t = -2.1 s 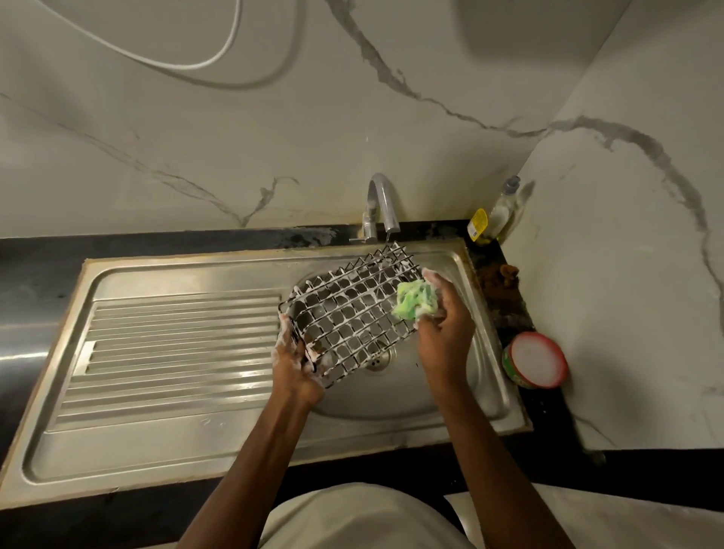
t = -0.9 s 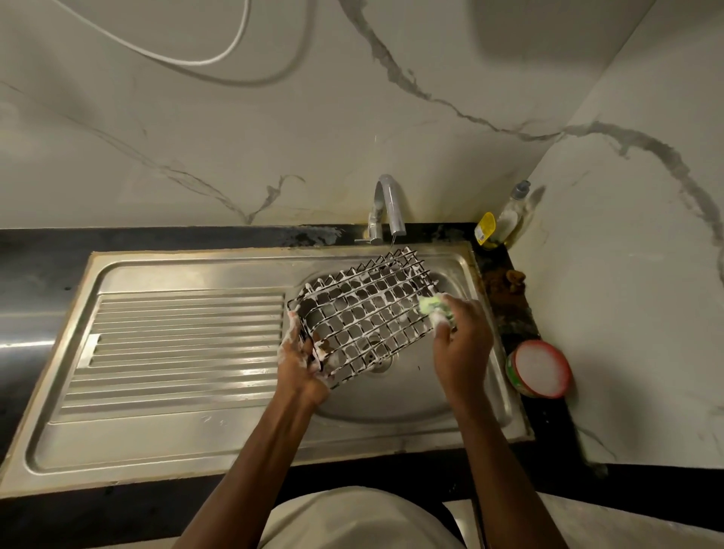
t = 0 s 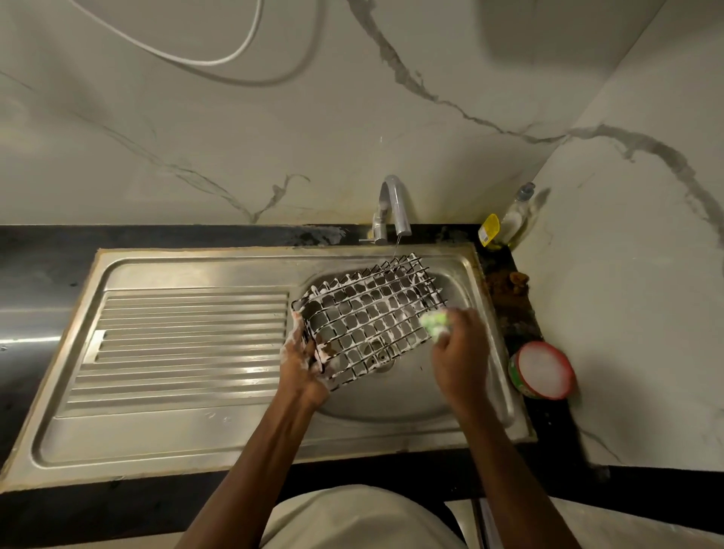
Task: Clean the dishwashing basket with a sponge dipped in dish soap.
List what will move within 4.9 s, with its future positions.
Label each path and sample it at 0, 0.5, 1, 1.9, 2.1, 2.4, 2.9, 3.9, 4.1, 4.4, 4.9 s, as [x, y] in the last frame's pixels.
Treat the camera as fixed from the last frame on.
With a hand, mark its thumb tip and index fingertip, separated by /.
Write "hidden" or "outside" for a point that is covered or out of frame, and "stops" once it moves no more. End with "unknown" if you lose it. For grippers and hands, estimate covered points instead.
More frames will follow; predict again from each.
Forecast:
black wire basket: [370, 321] [382, 328] [383, 334] [380, 349] [382, 340] [385, 345] [375, 337] [364, 332] [367, 338] [374, 336] [361, 334]
green sponge: [436, 323] [459, 295] [457, 304] [440, 300] [405, 322] [463, 299] [447, 313] [381, 359] [450, 331] [402, 355] [427, 347]
left hand: [304, 314]/[320, 317] [303, 309]/[330, 318] [320, 335]/[341, 334] [358, 345]/[336, 342] [363, 342]/[335, 332] [365, 339]/[325, 330] [355, 331]/[333, 332] [338, 341]/[329, 338] [336, 341]/[333, 340] [349, 333]/[341, 339] [323, 340]/[332, 336]
right hand: [446, 334]/[443, 314] [467, 309]/[455, 297] [466, 316]/[455, 301] [452, 315]/[453, 292] [419, 340]/[412, 317] [481, 319]/[477, 297] [443, 343]/[440, 318] [406, 365]/[404, 352] [452, 347]/[454, 333] [411, 370]/[411, 355] [432, 357]/[436, 337]

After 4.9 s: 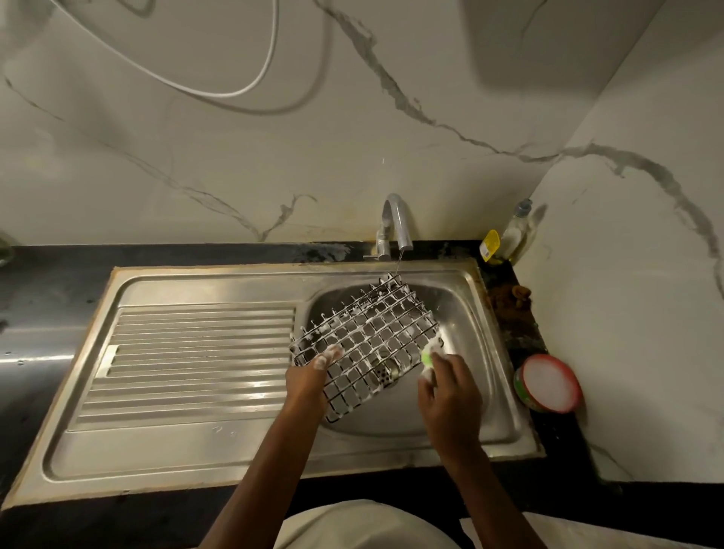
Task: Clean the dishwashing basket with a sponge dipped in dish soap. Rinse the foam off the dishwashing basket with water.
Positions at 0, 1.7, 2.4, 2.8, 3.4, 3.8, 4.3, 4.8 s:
black wire basket: [365, 346] [370, 339] [372, 358] [373, 364] [369, 360] stops
green sponge: [430, 357] [496, 336] [544, 375] stops
left hand: [328, 352]/[338, 349] [341, 344]/[336, 352] [348, 353]/[330, 364] [355, 348]/[329, 365] [355, 351]/[309, 361] [356, 351]/[307, 360] [351, 354]/[304, 356] [353, 354]/[304, 353]
right hand: [436, 367]/[439, 348] [503, 348]/[508, 322] [549, 388]/[563, 377] [409, 289]/[398, 290] [379, 276]/[375, 278] [391, 275]/[384, 274] [391, 270]/[389, 271] [387, 284]/[383, 277]

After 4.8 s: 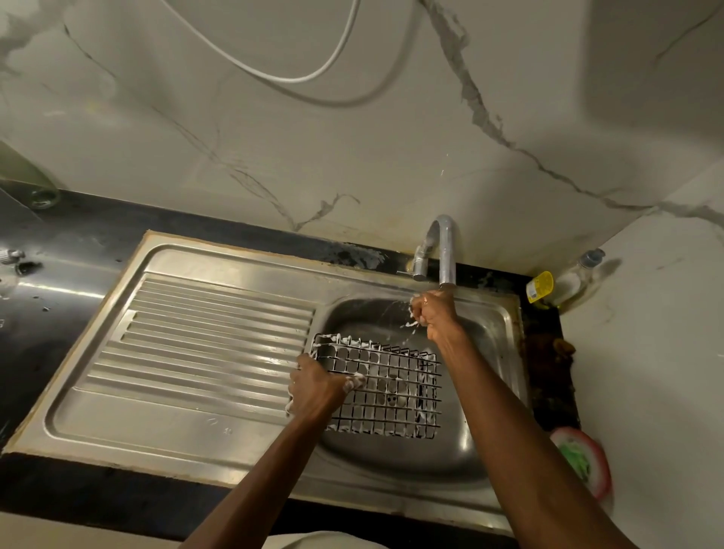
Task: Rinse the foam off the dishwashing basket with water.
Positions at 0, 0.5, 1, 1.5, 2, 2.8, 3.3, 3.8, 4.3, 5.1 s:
black wire basket: [378, 387] [377, 387] [377, 382] [384, 369] [395, 367] [425, 347] [450, 360] [432, 359] [411, 342] [438, 337]
left hand: [365, 380]/[314, 365] [364, 380]/[312, 362] [363, 378]/[315, 357] [373, 364]/[332, 333] [393, 363]/[374, 301] [437, 292]/[429, 289] [448, 294]/[442, 292] [441, 295]/[437, 307] [420, 299]/[416, 309] [424, 284]/[425, 296]
right hand: [416, 309]/[414, 301] [430, 294]/[428, 296] [431, 299]/[425, 296] [434, 283]/[432, 283] [411, 291]/[410, 293] [458, 319]/[452, 320] [483, 332]/[481, 335] [464, 331]/[463, 333] [434, 309]/[438, 308] [478, 313]/[478, 309]

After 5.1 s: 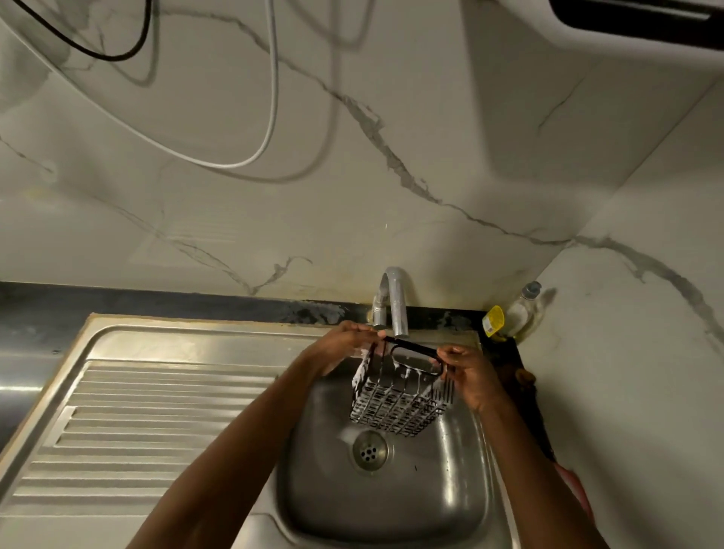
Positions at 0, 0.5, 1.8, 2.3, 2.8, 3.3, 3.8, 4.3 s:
black wire basket: [402, 388] [413, 391] [348, 405] [353, 412] [352, 409] [353, 392] [359, 396] [365, 389]
left hand: [381, 336]/[384, 347] [402, 333]/[403, 341] [347, 363]/[336, 393] [361, 372]/[347, 398] [362, 371]/[350, 393] [347, 357]/[332, 389] [365, 343]/[361, 370] [363, 341]/[366, 369]
right hand: [436, 357]/[435, 354] [446, 349]/[443, 348] [365, 358]/[364, 364] [388, 363]/[384, 362] [385, 360]/[379, 359] [364, 333]/[362, 346] [359, 341]/[364, 344] [382, 332]/[370, 344]

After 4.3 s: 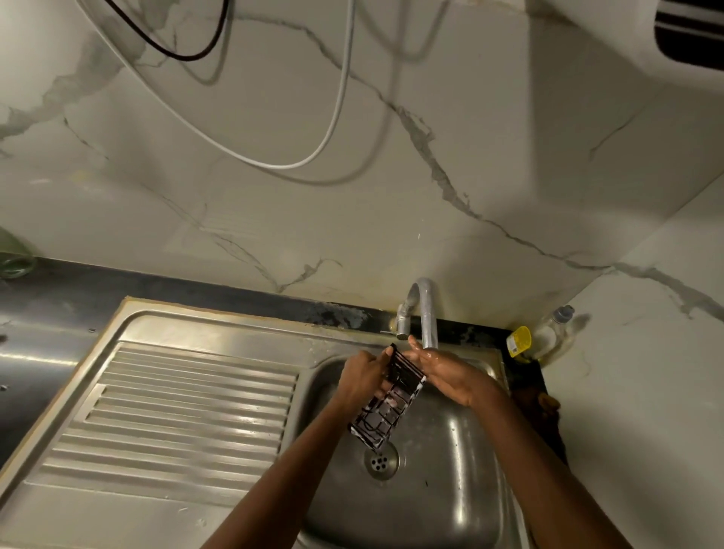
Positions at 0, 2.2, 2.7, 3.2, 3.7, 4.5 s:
left hand: [389, 350]/[389, 378] [405, 388]/[401, 372] [404, 397]/[398, 373] [396, 397]/[398, 378] [396, 393]/[395, 379] [410, 397]/[404, 383]
right hand: [409, 342]/[395, 353] [398, 341]/[399, 361] [402, 339]/[396, 360] [405, 356]/[388, 361] [384, 342]/[378, 366] [412, 359]/[394, 376]

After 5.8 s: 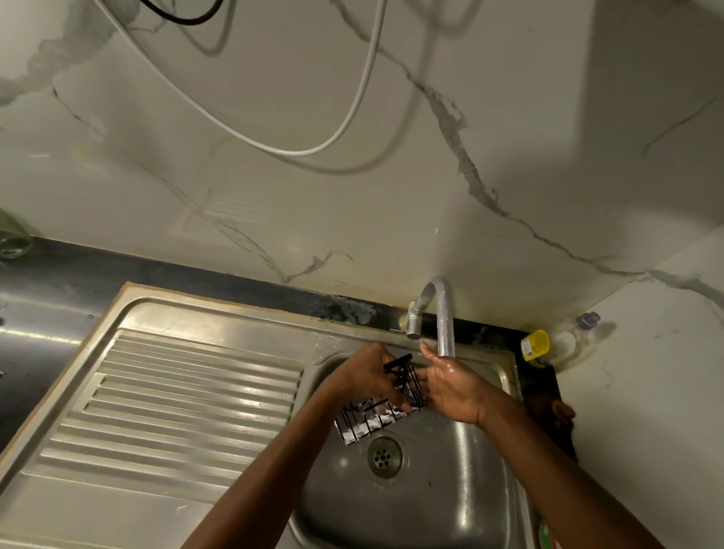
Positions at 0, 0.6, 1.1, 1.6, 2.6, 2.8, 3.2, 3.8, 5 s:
black wire basket: [380, 404] [382, 400] [434, 436] [443, 439] [429, 438] [433, 435] [427, 438] [441, 448] [438, 425]
left hand: [400, 404]/[400, 388] [422, 352]/[413, 380] [426, 348]/[427, 356] [435, 324]/[437, 332] [430, 341]/[428, 337] [429, 349]/[427, 352] [404, 355]/[407, 370] [429, 382]/[427, 390] [444, 353]/[437, 373]
right hand: [417, 342]/[396, 374] [426, 372]/[413, 366] [447, 388]/[450, 406] [448, 366]/[449, 376] [453, 370]/[451, 374] [457, 383]/[456, 388] [460, 401]/[458, 403] [441, 385]/[439, 402] [445, 376]/[431, 380]

